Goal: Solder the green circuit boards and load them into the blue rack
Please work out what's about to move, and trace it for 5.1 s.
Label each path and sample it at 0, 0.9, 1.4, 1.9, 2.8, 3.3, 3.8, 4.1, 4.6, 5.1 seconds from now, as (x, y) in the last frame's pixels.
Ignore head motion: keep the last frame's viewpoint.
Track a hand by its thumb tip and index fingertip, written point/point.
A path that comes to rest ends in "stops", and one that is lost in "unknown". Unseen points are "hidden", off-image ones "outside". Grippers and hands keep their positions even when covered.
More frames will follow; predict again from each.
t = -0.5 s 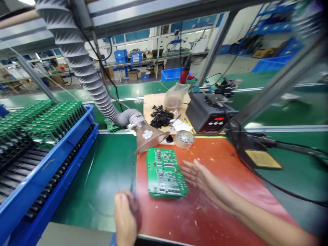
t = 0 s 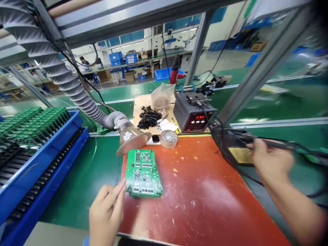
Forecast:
black soldering iron: (272, 143) (194, 152) (190, 153) (187, 153) (188, 155) (187, 158) (188, 159) (187, 159) hidden hidden
thin solder wire: (128, 179) (108, 184) (111, 182) (110, 184) (111, 190) (110, 191) (110, 191) (111, 189) (112, 190) (110, 197)
left hand: (122, 192)/(125, 179) (139, 170)/(141, 165) (142, 169)/(143, 164) (142, 172)/(144, 166) (139, 181)/(143, 171) (142, 182)/(145, 173) (143, 183)/(147, 174) (145, 180)/(148, 173) (147, 179)/(149, 172) (140, 194)/(145, 180)
right hand: (252, 137)/(249, 135) (185, 155)/(185, 153) (187, 157)/(185, 154) (190, 158)/(188, 154) (191, 160)/(189, 156) (189, 163)/(188, 159) (191, 165)/(190, 161) (190, 165)/(189, 161) unknown

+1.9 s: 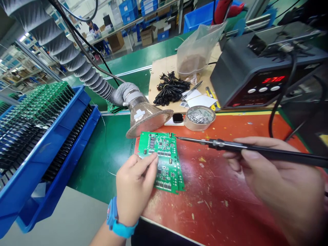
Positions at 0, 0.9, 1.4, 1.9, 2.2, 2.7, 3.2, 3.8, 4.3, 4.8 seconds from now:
black soldering iron: (249, 150) (248, 152) (247, 161) (248, 161) (246, 162) hidden hidden (256, 188) (258, 193) (262, 197)
thin solder wire: (113, 174) (113, 183) (113, 182) (113, 182) (115, 180) (115, 181) (112, 191) (110, 189) (109, 191) (108, 195)
left hand: (154, 162)/(157, 155) (150, 174)/(155, 162) (154, 174)/(159, 164) (155, 176)/(160, 166) (158, 173)/(162, 164) (160, 172)/(163, 163) (150, 190)/(158, 175) (157, 193)/(164, 180) (158, 197)/(165, 183) (156, 203)/(164, 191)
right hand: (237, 150)/(234, 144) (237, 153)/(236, 147) (235, 158)/(233, 152) (238, 161)/(236, 155) (237, 162)/(235, 154) unknown

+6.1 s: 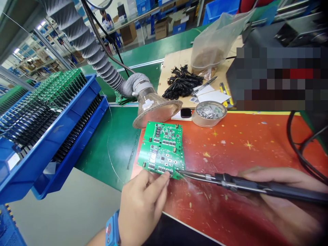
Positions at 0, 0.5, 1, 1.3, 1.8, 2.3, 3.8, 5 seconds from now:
green circuit board: (161, 150) (161, 150) (161, 150) (161, 150) (161, 150) (161, 150) (128, 149) (128, 149)
black soldering iron: (254, 187) (253, 185) (252, 187) (251, 188) (252, 185) (270, 145) (262, 146) (258, 153)
thin solder wire: (113, 169) (113, 171) (115, 168) (116, 167) (116, 159) (110, 118) (116, 112) (113, 111)
left hand: (160, 183)/(167, 172) (154, 182)/(162, 166) (156, 186)/(164, 174) (160, 184)/(168, 172) (140, 171)/(139, 186) (155, 170)/(146, 169) (166, 131)/(168, 128) (171, 141)/(171, 140)

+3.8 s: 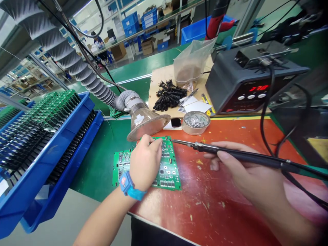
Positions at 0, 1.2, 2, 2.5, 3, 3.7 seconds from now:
black soldering iron: (241, 155) (240, 161) (240, 163) (240, 164) (240, 164) (245, 174)
thin solder wire: (111, 130) (108, 129) (109, 129) (110, 129) (106, 156) (114, 154)
left hand: (159, 145)/(161, 141) (165, 154)/(165, 152) (168, 154)/(169, 153) (167, 159)/(170, 153) (155, 172)/(154, 169) (163, 180)/(167, 171)
right hand: (217, 152)/(212, 146) (225, 158)/(222, 153) (225, 161)/(225, 156) (229, 162)/(227, 157) (229, 162)/(226, 158) (233, 171)/(231, 167)

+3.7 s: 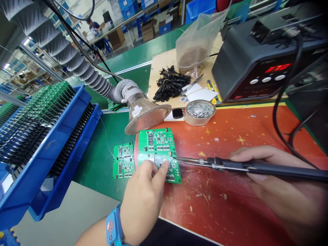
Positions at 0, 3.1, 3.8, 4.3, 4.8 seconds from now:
black soldering iron: (251, 167) (256, 182) (252, 183) (250, 183) (250, 181)
left hand: (161, 174)/(165, 165) (165, 184)/(167, 183) (167, 185)/(169, 182) (164, 187)/(169, 178) (161, 189)/(167, 177)
right hand: (238, 164)/(236, 160) (255, 182)/(245, 175) unknown

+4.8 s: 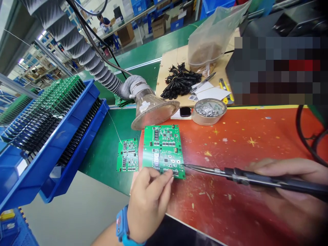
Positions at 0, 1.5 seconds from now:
black soldering iron: (259, 180) (257, 158)
thin solder wire: (119, 139) (117, 147)
left hand: (165, 182)/(172, 170) (130, 188)/(135, 197)
right hand: (265, 180)/(260, 175) (245, 157)/(244, 150)

